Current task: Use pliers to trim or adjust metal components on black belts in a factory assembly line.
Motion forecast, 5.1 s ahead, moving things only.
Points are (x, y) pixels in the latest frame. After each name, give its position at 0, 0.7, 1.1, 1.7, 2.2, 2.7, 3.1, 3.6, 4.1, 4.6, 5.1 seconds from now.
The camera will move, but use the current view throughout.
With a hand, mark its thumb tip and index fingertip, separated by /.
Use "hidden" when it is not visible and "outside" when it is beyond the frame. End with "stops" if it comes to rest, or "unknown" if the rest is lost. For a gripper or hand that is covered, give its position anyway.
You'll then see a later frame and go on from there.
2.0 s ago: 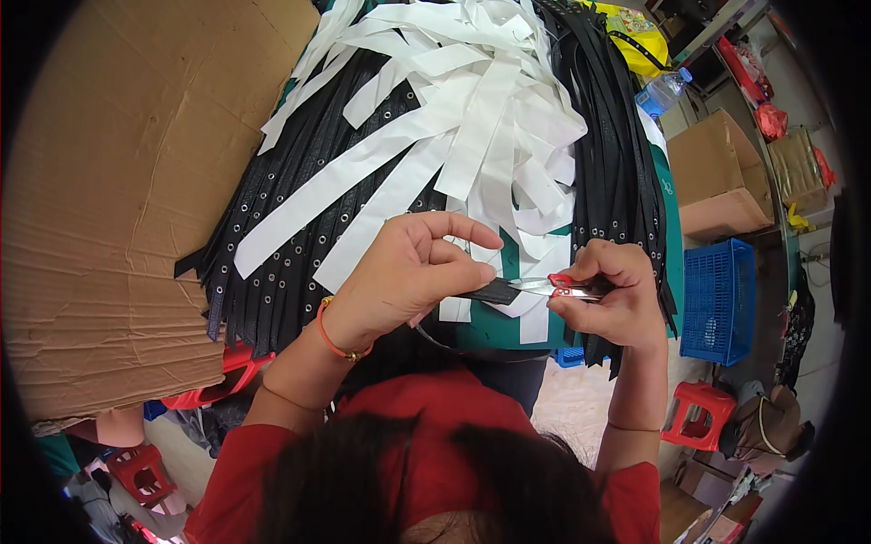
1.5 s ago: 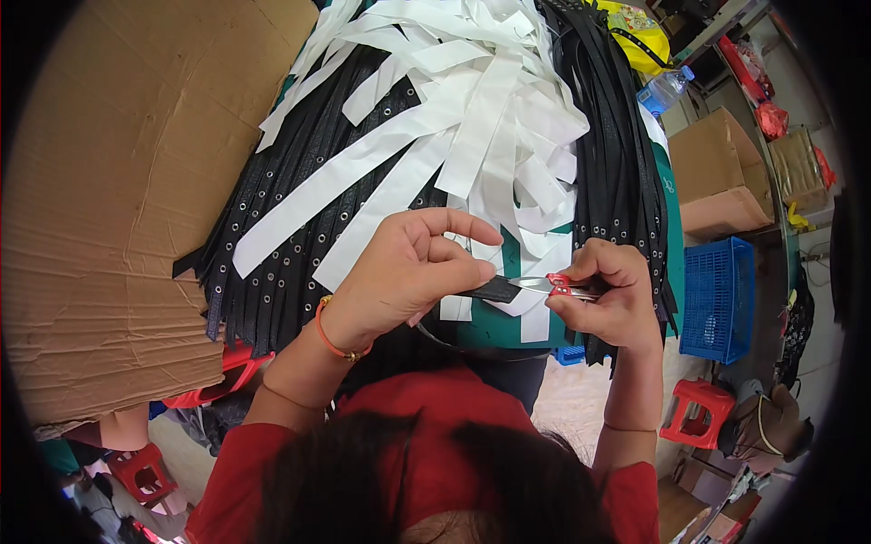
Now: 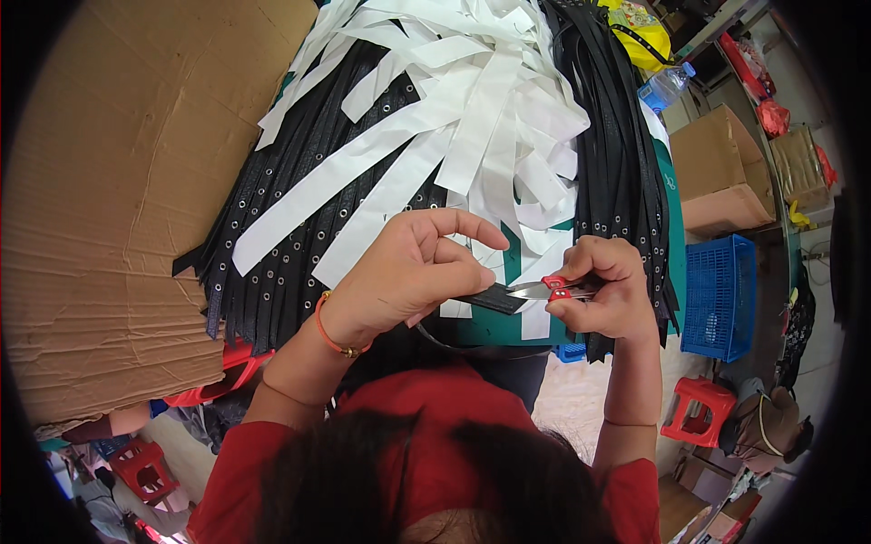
red-handled thread snips: (555, 288) (555, 242) (563, 239) (568, 172) (568, 229) (583, 252) (602, 262) (592, 249) (637, 274) (600, 241) (607, 237)
black belt with eyelets: (487, 298) (493, 290) (495, 289) (491, 301) (501, 286) (462, 262) (461, 257) (453, 266) (388, 269) (421, 250) (428, 271)
left hand: (485, 277)/(494, 249) (495, 275)/(499, 237) (489, 277)/(490, 238) (485, 256)/(503, 230) (441, 189)/(468, 169) (333, 170)/(355, 151) (294, 163)/(299, 146) (309, 214)/(311, 220) (266, 232)/(280, 222) (349, 238)/(364, 223) (312, 244)/(317, 223)
right hand: (549, 314)/(575, 285) (514, 277)/(522, 274) (528, 246)/(527, 269) (547, 185)/(549, 214) (539, 284)/(562, 275) (561, 305)/(583, 291) (575, 312)/(603, 297) (559, 305)/(593, 289) (603, 305)/(630, 302) (562, 292)/(600, 279) (591, 295)/(614, 281)

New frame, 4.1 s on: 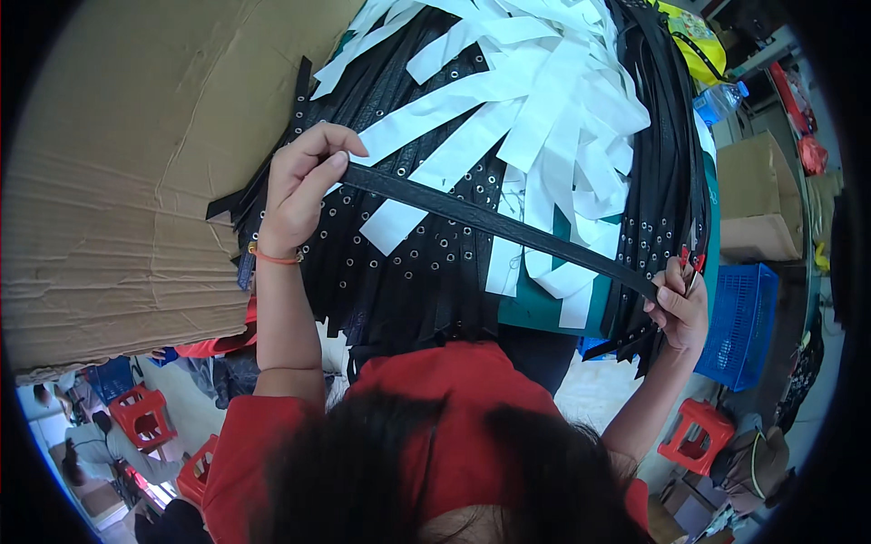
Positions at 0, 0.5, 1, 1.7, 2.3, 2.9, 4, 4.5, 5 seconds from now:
red-handled thread snips: (691, 261) (667, 221) (677, 216) (765, 400) (731, 337) (593, 305) (610, 251) (595, 265) (585, 315)
black belt with eyelets: (470, 215) (509, 199) (518, 219) (736, 162) (717, 168) hidden hidden hidden hidden
black belt with eyelets: hidden hidden hidden hidden hidden hidden (522, 123) (504, 108) (516, 174)
left hand: (339, 158)/(355, 151) (434, 176)/(449, 164) (393, 176)/(394, 160) outside (399, 91)/(392, 70) (265, 139)/(248, 139) (495, 63)/(526, 55) (479, 61)/(519, 61) (503, 90)/(514, 87)
right hand: (659, 286)/(680, 289) (630, 265)/(663, 258) (659, 269)/(678, 260) (747, 393)/(751, 403) (721, 314)/(724, 305) (561, 271)/(553, 262) (581, 307)/(597, 288) (543, 291)/(571, 293) (578, 412)/(581, 408)

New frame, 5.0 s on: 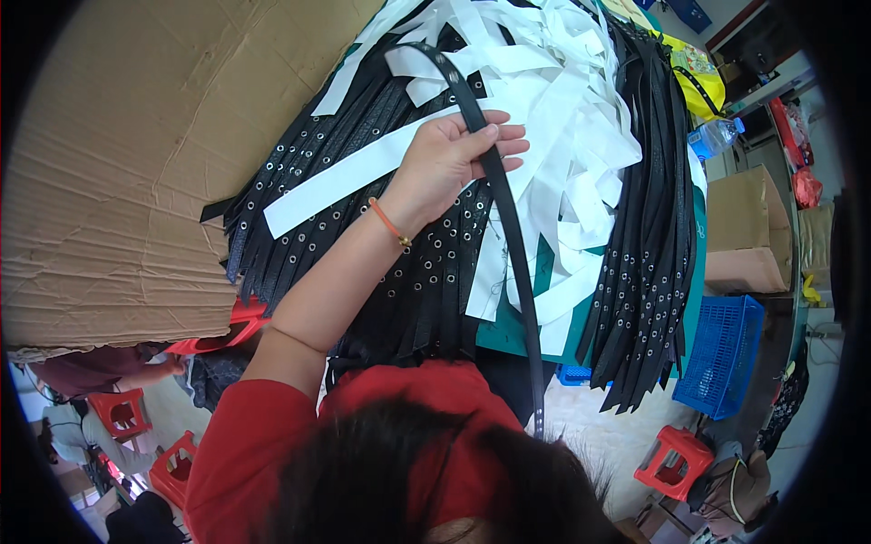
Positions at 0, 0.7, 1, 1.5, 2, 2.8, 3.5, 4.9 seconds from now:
red-handled thread snips: (560, 346) (546, 389) (545, 407) (600, 291) (644, 224) (575, 289) (567, 301) (589, 278)
black belt with eyelets: (504, 204) (487, 308) (503, 317) (496, 299) (512, 302) (499, 297) (501, 301) (523, 308)
left hand: (495, 125)/(507, 121) (477, 217)/(491, 199) (487, 200)/(511, 184) (529, 250)/(535, 214) (541, 266)/(537, 234) (539, 248)/(536, 264) (548, 273)/(537, 295) (538, 253)/(534, 227)
right hand: (551, 438)/(554, 434) (511, 391)/(534, 400) (511, 402)/(534, 412) (600, 302)/(604, 303) (571, 228)/(612, 243) (566, 305)/(587, 302) (560, 316)/(576, 310) (578, 290)/(595, 289)

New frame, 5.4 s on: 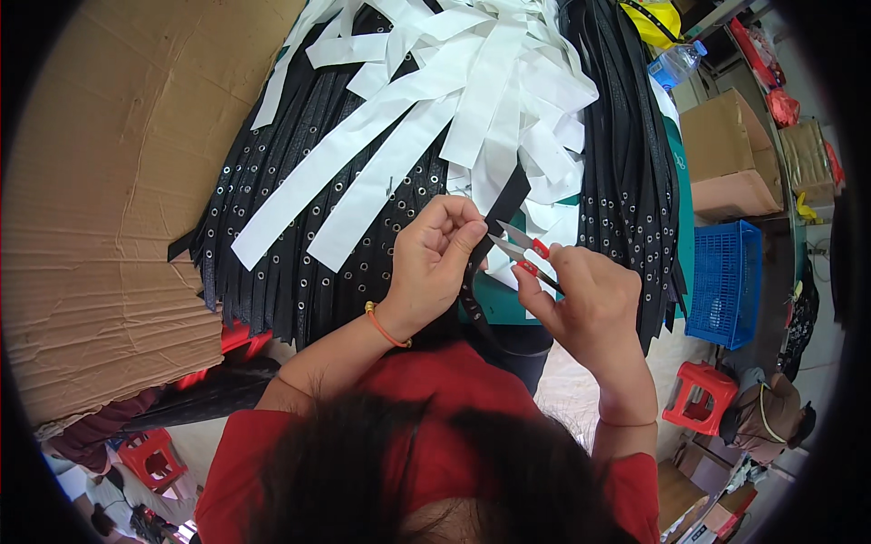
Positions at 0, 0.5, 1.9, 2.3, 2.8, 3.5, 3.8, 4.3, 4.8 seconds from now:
red-handled thread snips: (532, 257) (525, 242) (555, 192) (555, 181) (538, 199) (536, 246) (540, 241) (532, 241) (525, 238)
black belt with eyelets: (471, 292) (469, 282) (476, 229) (488, 278) (488, 282) (510, 276) (511, 274) (498, 270) (490, 272)
left hand: (482, 228)/(481, 221) (472, 215)/(474, 214) (469, 209)/(467, 211) (469, 209)/(475, 189) (488, 216)/(487, 207) (481, 207)/(487, 205) (495, 233)/(494, 199) (489, 219)/(488, 210) (483, 220)/(480, 216)
right hand: (530, 271)/(559, 272) (520, 257)/(548, 246) (541, 214)/(558, 218) (530, 192)/(537, 202) (515, 202)/(526, 198) (532, 260)/(559, 253) (534, 253)/(564, 253) (527, 253)/(556, 250) (524, 252)/(546, 235)

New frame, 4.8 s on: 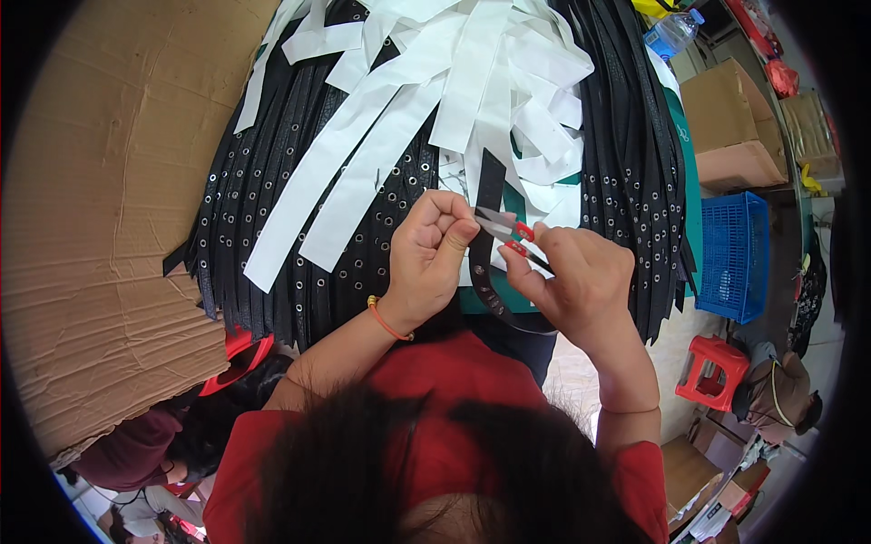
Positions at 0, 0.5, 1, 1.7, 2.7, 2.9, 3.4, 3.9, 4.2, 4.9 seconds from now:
red-handled thread snips: (519, 239) (529, 246) (526, 250) (576, 231) (608, 280) (614, 288) (614, 284) (707, 318) (677, 263) (732, 296)
black belt with eyelets: (482, 279) (482, 280) (479, 279) (472, 263) (466, 255) (461, 262) (452, 268) (484, 316) (439, 271) (386, 232)
left hand: (472, 221)/(468, 217) (478, 224)/(471, 209) (477, 227)/(471, 220) (467, 203)/(465, 199) (356, 142)/(363, 148) (334, 159)/(342, 169) (375, 184)/(406, 163) (327, 186)/(362, 143) (325, 241)/(344, 211) (216, 213)/(232, 198)
right hand: (519, 255)/(542, 236) (526, 260)/(551, 244) (524, 263)/(549, 247) (542, 233)/(546, 245) (533, 307)/(575, 310) (539, 313)/(583, 316) (540, 314)/(584, 314) (634, 336)/(671, 335) (591, 322)/(652, 302) (687, 333)/(710, 324)

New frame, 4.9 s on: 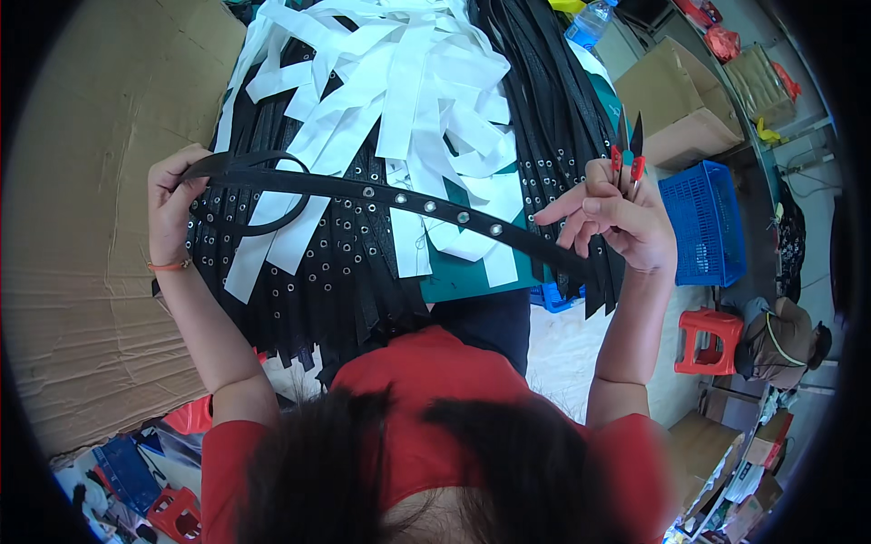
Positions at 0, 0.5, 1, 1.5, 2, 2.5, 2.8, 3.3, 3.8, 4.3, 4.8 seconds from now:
red-handled thread snips: (627, 163) (456, 176) (748, 220) (624, 163) (502, 212) (365, 196) (397, 201) (434, 230) (453, 235) (472, 239) (483, 298)
black belt with eyelets: (327, 186) (298, 179) (509, 94) (559, 44) hidden hidden hidden hidden hidden hidden hidden
black belt with eyelets: hidden hidden hidden hidden hidden (269, 160) (298, 157) (296, 135) (360, 150) (390, 203) (364, 211)
left hand: (204, 176)/(216, 168) (225, 163)/(234, 161) outside outside (183, 211)/(171, 210) (257, 132)/(255, 112) (287, 133)/(302, 109) (297, 149)/(296, 108) (302, 98)/(316, 89) (372, 155)/(392, 129) (296, 128)/(317, 100)
right hand: (596, 208)/(620, 198) (422, 203)/(450, 188) (701, 199)/(721, 212) (611, 161)/(624, 159) (463, 183)/(471, 199) (331, 235)/(355, 228) (374, 262)/(391, 234) (388, 266)/(415, 258) (538, 370)/(537, 369) (412, 252)/(442, 253) (440, 309)/(462, 311)

